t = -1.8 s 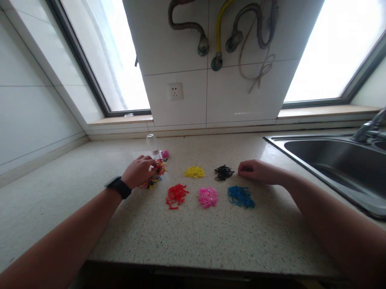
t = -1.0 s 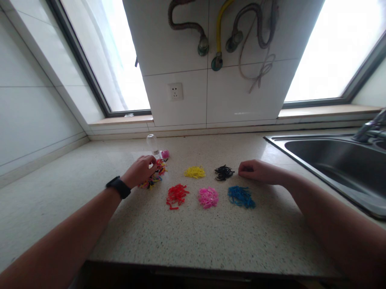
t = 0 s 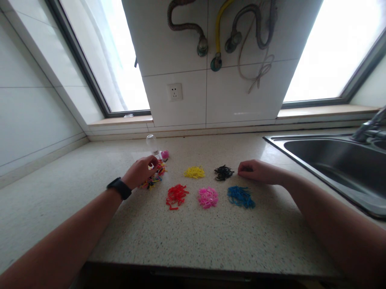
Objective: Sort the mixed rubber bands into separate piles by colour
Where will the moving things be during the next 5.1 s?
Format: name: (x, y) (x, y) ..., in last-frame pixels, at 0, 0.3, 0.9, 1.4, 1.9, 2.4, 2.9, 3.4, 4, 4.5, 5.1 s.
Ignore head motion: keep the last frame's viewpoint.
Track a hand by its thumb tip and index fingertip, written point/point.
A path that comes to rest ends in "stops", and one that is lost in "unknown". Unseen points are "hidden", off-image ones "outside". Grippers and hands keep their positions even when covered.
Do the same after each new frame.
red rubber band: hidden hidden (164, 161) (183, 173) (190, 176) (176, 187) hidden hidden hidden hidden hidden
left hand: (159, 167)/(158, 165) (159, 166)/(159, 164) (166, 162)/(166, 160) (183, 171)/(183, 166) (186, 178)/(186, 171) (176, 188)/(177, 186) (185, 209)/(185, 207) outside outside outside outside
right hand: (238, 175)/(241, 177) (238, 175)/(240, 177) (238, 175)/(240, 177) (238, 174)/(240, 177) (239, 175)/(240, 177) (239, 174)/(240, 177) (238, 175)/(240, 177) (238, 173)/(239, 176) (186, 181)/(186, 181) (161, 179)/(164, 177) (176, 174)/(176, 175)

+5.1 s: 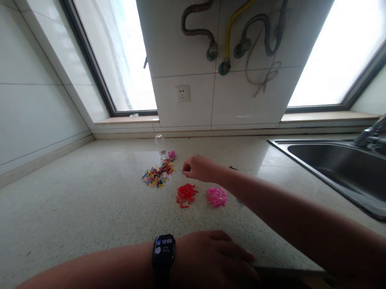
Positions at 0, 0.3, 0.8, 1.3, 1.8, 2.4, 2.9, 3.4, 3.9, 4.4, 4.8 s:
blue rubber band: (182, 171) (226, 175) (249, 183) (253, 180) (255, 190) (254, 190) hidden hidden hidden hidden hidden
left hand: outside outside outside outside outside outside outside outside (231, 254)/(239, 259) (167, 166)/(166, 166) (162, 170)/(160, 171)
right hand: (186, 174)/(186, 175) (229, 179)/(229, 180) (254, 186)/(254, 187) (257, 185)/(257, 185) (261, 193)/(261, 193) (260, 195)/(260, 194) (255, 189)/(259, 190) (250, 182)/(255, 185) stops

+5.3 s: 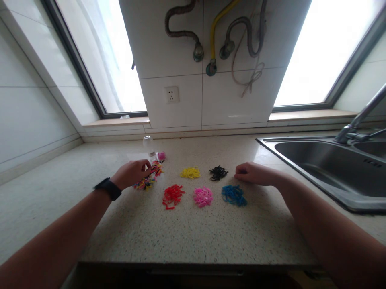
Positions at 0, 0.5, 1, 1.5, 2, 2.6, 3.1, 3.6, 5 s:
black rubber band: hidden (168, 170) (202, 206) (201, 204) (200, 202) (199, 207) (197, 209) (219, 188) hidden
left hand: (152, 170)/(150, 171) (165, 174)/(164, 175) (196, 210)/(196, 211) (195, 205)/(194, 208) (193, 202)/(192, 206) (192, 200)/(191, 206) (193, 201)/(190, 211) (217, 186)/(212, 188) (215, 211)/(223, 205)

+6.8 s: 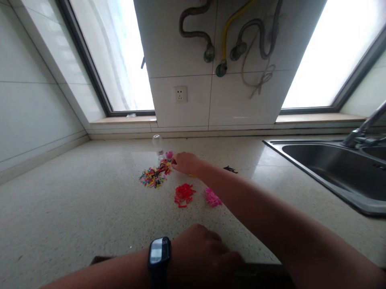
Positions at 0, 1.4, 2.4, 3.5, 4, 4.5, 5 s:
red rubber band: hidden hidden (171, 166) (218, 160) (213, 166) (204, 179) (194, 192)
right hand: (173, 167)/(174, 166) (172, 167)/(173, 166) (173, 168)/(173, 168) (222, 161)/(222, 164) (218, 167)/(218, 171) (208, 179)/(209, 180) (198, 195)/(202, 196)

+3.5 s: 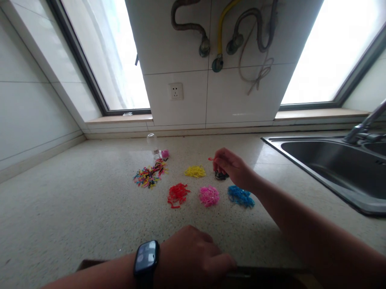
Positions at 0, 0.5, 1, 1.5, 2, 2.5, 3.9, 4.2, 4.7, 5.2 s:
red rubber band: (211, 159) (206, 165) (197, 179) (187, 192) (187, 191) hidden hidden hidden hidden hidden
left hand: (229, 279)/(225, 269) (229, 282)/(228, 269) (229, 281)/(228, 269) (229, 282)/(223, 270) (228, 280)/(223, 269) (226, 281)/(228, 269) (167, 180)/(173, 178) (148, 170)/(149, 168) (148, 171)/(146, 172) (149, 171)/(147, 172)
right hand: (215, 160)/(216, 163) (211, 166)/(211, 170) (201, 179)/(201, 180) (191, 195)/(195, 196) (195, 192)/(196, 193) (227, 158)/(227, 160) (235, 161)/(234, 164) stops

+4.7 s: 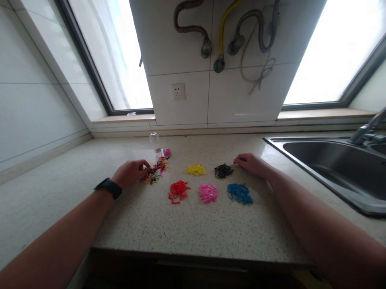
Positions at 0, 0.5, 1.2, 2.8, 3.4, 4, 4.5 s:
yellow rubber band: hidden hidden (174, 165) (191, 173) (191, 166) hidden hidden
left hand: (151, 169)/(149, 169) (151, 168)/(149, 169) (173, 167)/(172, 168) (189, 175)/(188, 179) (190, 165)/(187, 167) (188, 169)/(187, 173) (175, 194)/(166, 202)

